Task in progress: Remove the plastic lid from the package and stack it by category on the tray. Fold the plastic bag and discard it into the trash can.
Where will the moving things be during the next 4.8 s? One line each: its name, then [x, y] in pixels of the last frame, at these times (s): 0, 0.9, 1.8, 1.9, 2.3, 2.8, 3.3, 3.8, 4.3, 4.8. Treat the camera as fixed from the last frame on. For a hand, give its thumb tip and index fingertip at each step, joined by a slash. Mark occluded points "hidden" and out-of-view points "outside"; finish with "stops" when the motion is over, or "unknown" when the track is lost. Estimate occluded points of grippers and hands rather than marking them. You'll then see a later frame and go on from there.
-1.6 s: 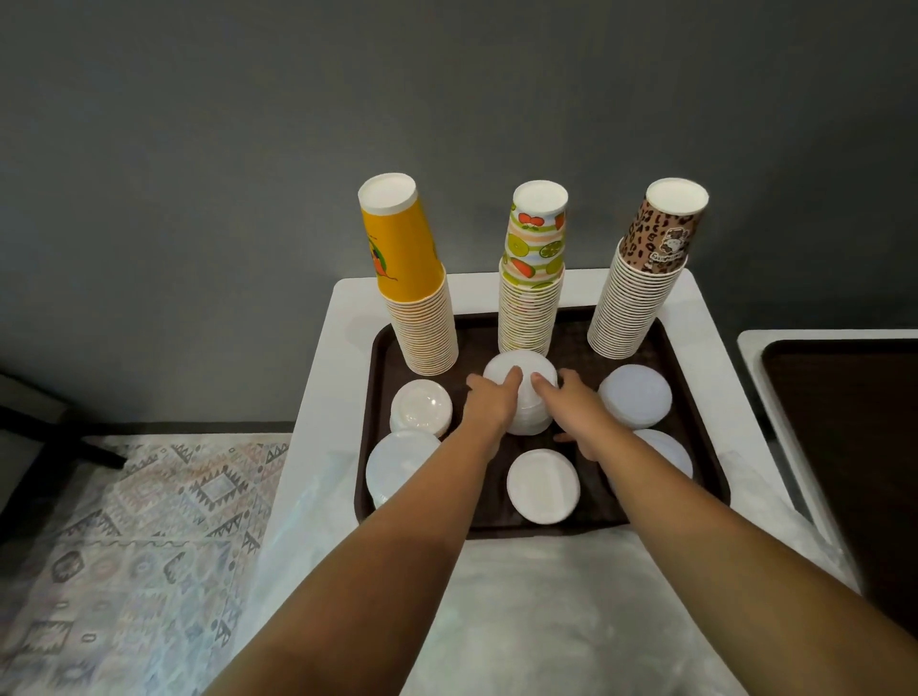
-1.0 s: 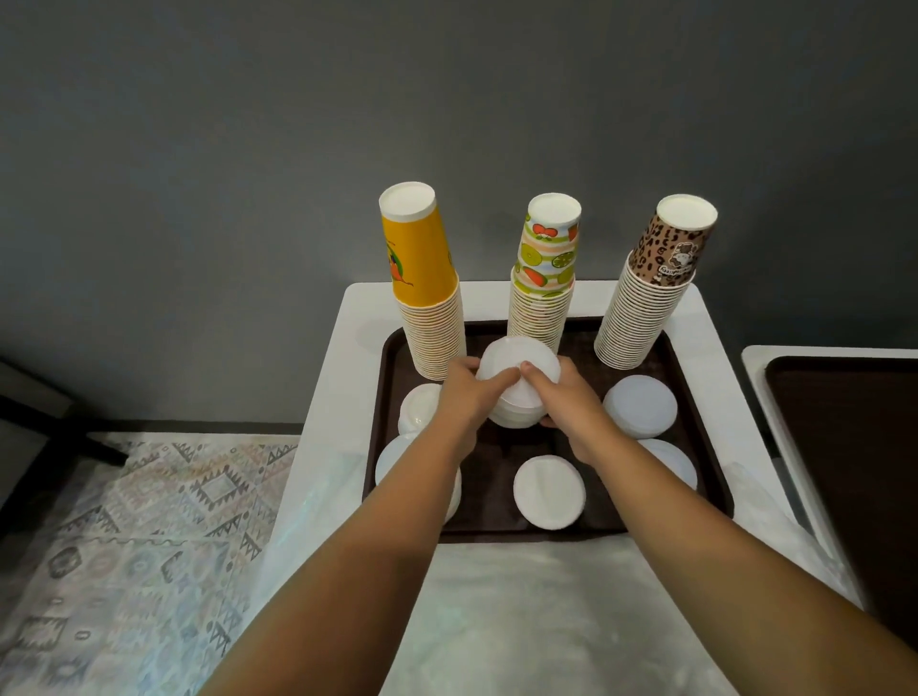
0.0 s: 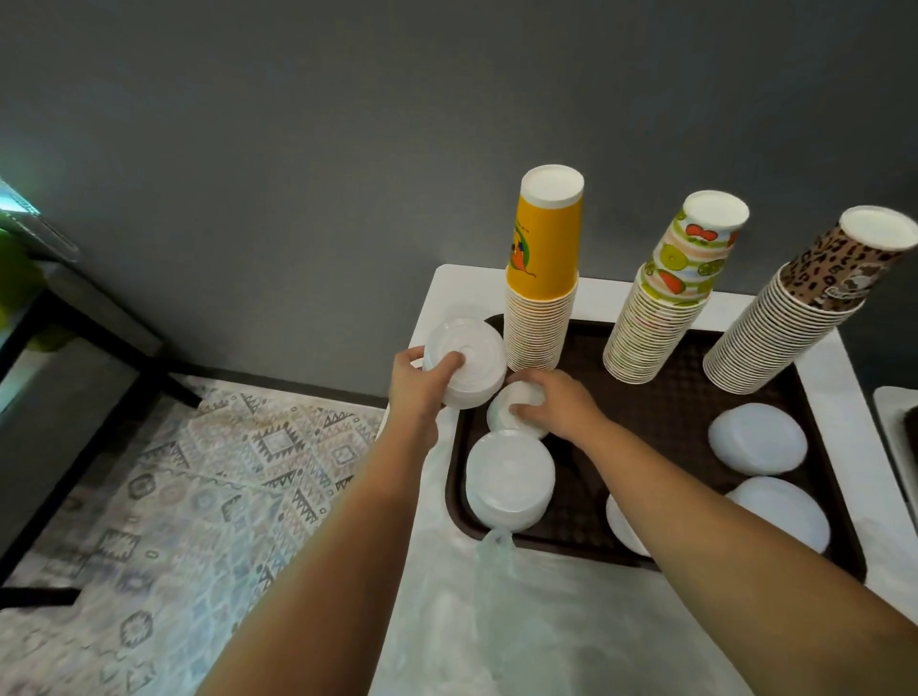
stack of translucent plastic lids: [465, 362] [528, 389] stops
stack of small white lids: [518, 410] [627, 426] [648, 427] stops
left hand: [459, 355]/[431, 349] [525, 378]/[506, 375] [458, 386]/[479, 384] [459, 393]/[483, 391] [463, 394]/[483, 387] [639, 455]/[615, 423] [627, 437]/[642, 437] [631, 425]/[631, 434] [685, 500]/[661, 446] [671, 681]/[671, 572]
right hand: [510, 406]/[506, 379] [629, 413]/[606, 390] [562, 396]/[575, 372] [562, 404]/[569, 386] [572, 406]/[566, 388] [712, 422]/[682, 392] [691, 450]/[682, 426] [690, 446]/[689, 419] [688, 471]/[693, 445] [686, 605]/[692, 566]

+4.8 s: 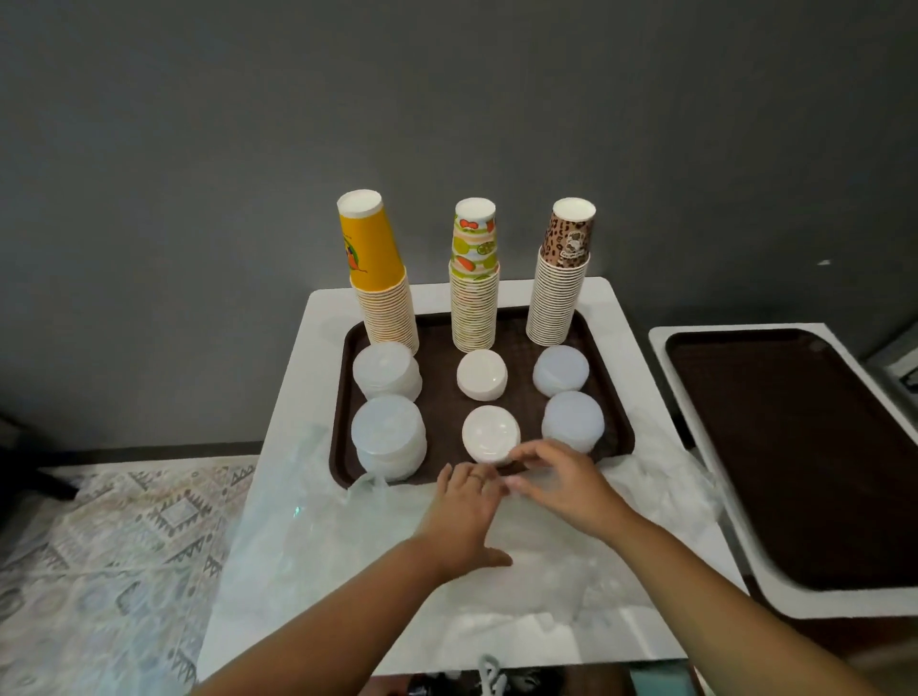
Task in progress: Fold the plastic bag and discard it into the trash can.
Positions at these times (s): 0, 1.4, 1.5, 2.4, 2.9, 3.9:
clear plastic bag: [480, 531] [457, 382] [495, 363] [506, 411] [547, 391] [553, 390]
left hand: [512, 548]/[505, 473] [534, 404]/[488, 287] [484, 367]/[489, 301] [518, 332]/[542, 324] [551, 371]/[563, 355] [534, 364]/[567, 347]
right hand: [505, 482]/[507, 455] [528, 354]/[504, 344] [539, 345]/[517, 335] [507, 393]/[503, 338] [540, 375]/[537, 347] [563, 384]/[551, 360]

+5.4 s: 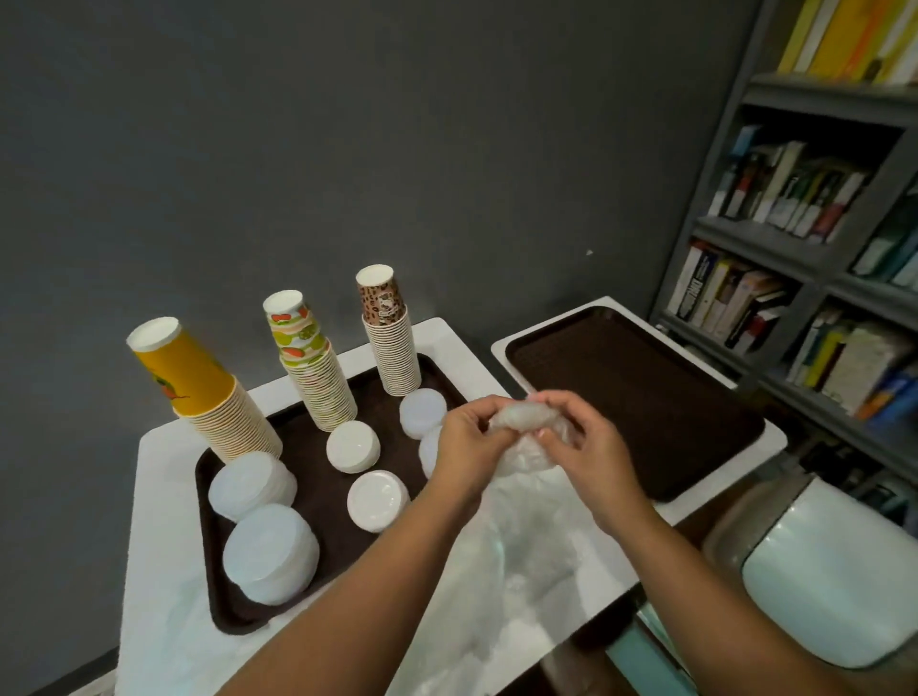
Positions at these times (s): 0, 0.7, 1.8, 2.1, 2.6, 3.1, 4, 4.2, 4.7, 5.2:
clear plastic bag: [528, 431] [772, 544] hidden hidden hidden hidden hidden hidden hidden hidden
clear plastic bag: [466, 581] [466, 581] [466, 581] [466, 581] [466, 581] [466, 581] [399, 484] [371, 479] [330, 402] [359, 409]
left hand: [523, 428]/[531, 415] [758, 528]/[761, 514] [734, 567]/[744, 560] [640, 485]/[652, 481] [465, 488]/[474, 472] [409, 538]/[416, 508] [358, 457]/[366, 454] [365, 448]/[347, 412] [310, 395]/[315, 390] [330, 393]/[247, 326]
right hand: [532, 432]/[526, 399] [787, 554]/[788, 539] [766, 557]/[758, 555] [665, 502]/[659, 496] [524, 486]/[514, 478] [470, 527]/[467, 486] [426, 442]/[441, 405] [407, 409]/[400, 405] [404, 321]/[404, 301] [406, 348]/[457, 263]

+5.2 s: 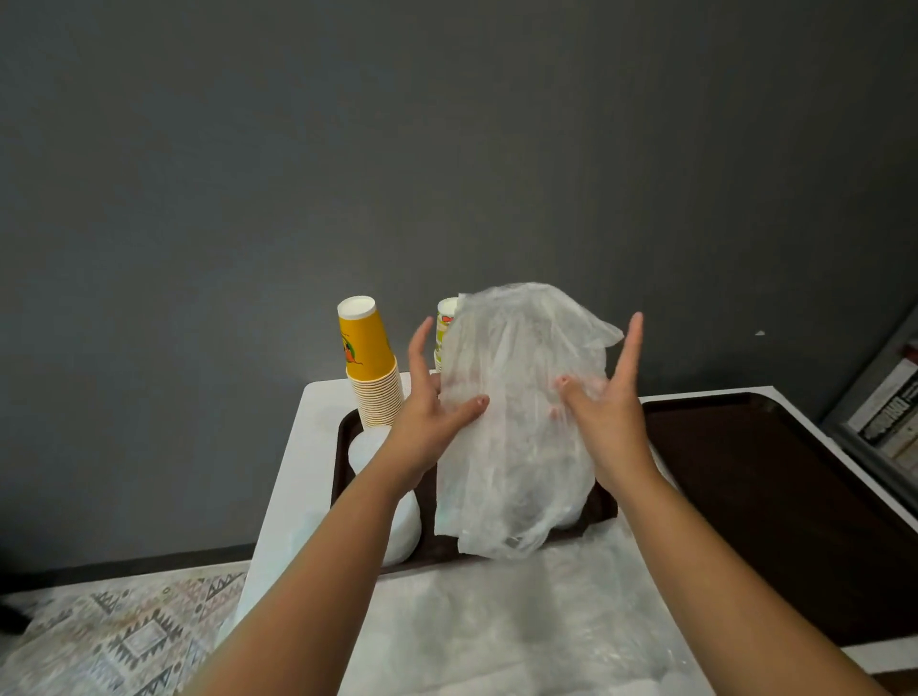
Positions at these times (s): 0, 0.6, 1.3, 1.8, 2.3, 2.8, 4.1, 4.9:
clear plastic bag: [519, 416] [500, 409] [470, 418] [500, 450] [516, 423] [520, 389] [505, 453] [529, 412]
left hand: [487, 395]/[438, 319] [463, 400]/[456, 363] [385, 348]/[376, 363] [511, 359]/[492, 337] [517, 412]/[509, 405] [492, 394]/[498, 379] [520, 441]/[512, 417] [501, 424]/[512, 400]
right hand: [563, 375]/[636, 309] [533, 410]/[529, 381] [566, 413]/[570, 415] [516, 430]/[507, 429] [538, 404]/[515, 395] [555, 392]/[545, 369] [525, 417]/[518, 396] [542, 418]/[537, 389]

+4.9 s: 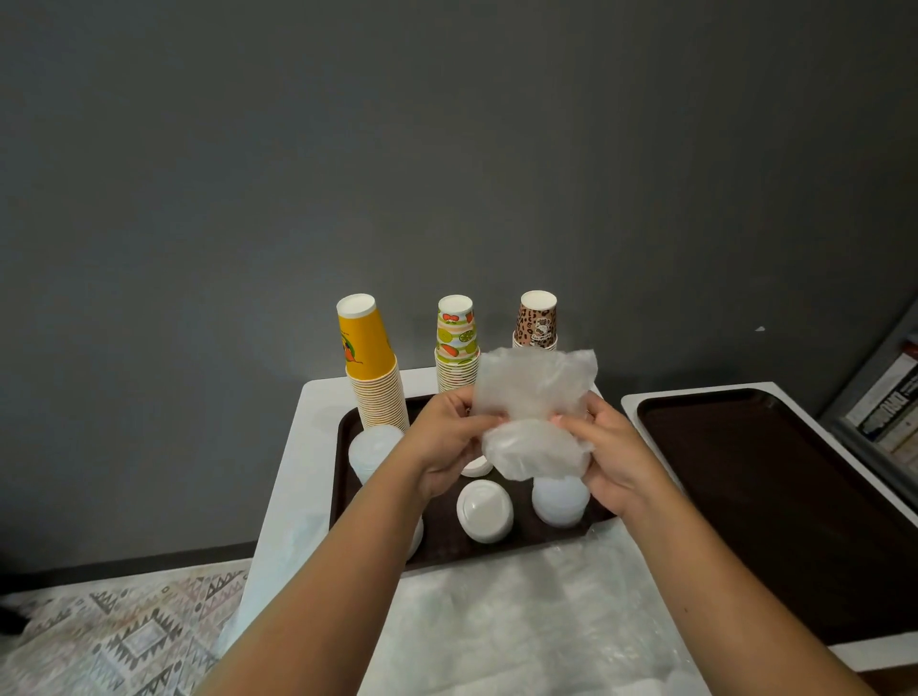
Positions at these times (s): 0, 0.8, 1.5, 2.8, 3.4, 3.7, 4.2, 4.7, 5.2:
clear plastic bag: [534, 413] [544, 436] [562, 443] outside outside hidden hidden hidden hidden
left hand: [506, 425]/[516, 401] [502, 443]/[538, 429] [566, 449]/[576, 399] [895, 652]/[898, 650] outside outside [879, 686]/outside [643, 545]/[660, 543] [580, 579]/[577, 548]
right hand: [547, 418]/[541, 389] [563, 425]/[579, 418] [589, 419]/[572, 403] outside outside outside outside [684, 579]/[677, 563] [602, 557]/[597, 529]

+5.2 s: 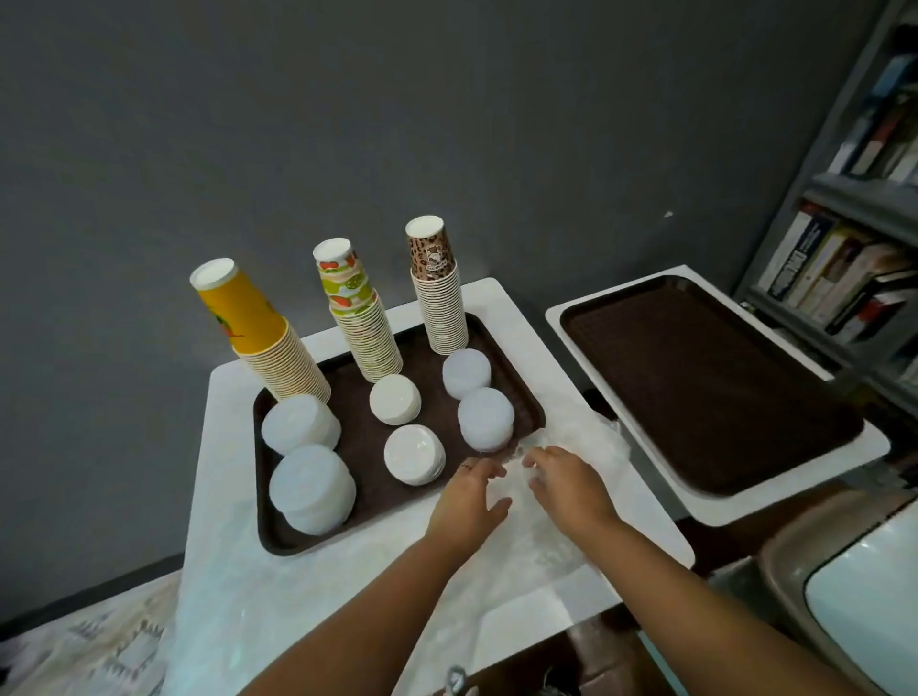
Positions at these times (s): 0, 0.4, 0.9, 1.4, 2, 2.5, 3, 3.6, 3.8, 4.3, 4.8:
clear plastic bag: [495, 531] [450, 473] [414, 383] [390, 371] [373, 369] [359, 362] [364, 378] [366, 411] [356, 375] [376, 324] [381, 342]
left hand: [509, 495]/[503, 468] [469, 385]/[468, 398] [347, 294]/[369, 301] [393, 319]/[397, 320] [346, 343]/[349, 305] [331, 331]/[340, 302] [292, 376]/[282, 374] [326, 355]/[316, 375] [293, 285]/[311, 236] [351, 330]/[378, 328] [365, 356]/[363, 316]
right hand: [527, 470]/[521, 445] [488, 365]/[471, 362] [449, 295]/[437, 311] [444, 251]/[434, 281] [415, 320]/[404, 298] [393, 333]/[392, 282] [428, 316]/[435, 332] [363, 413]/[338, 359] [372, 372]/[364, 358] [385, 320]/[374, 294] [407, 314]/[391, 302]

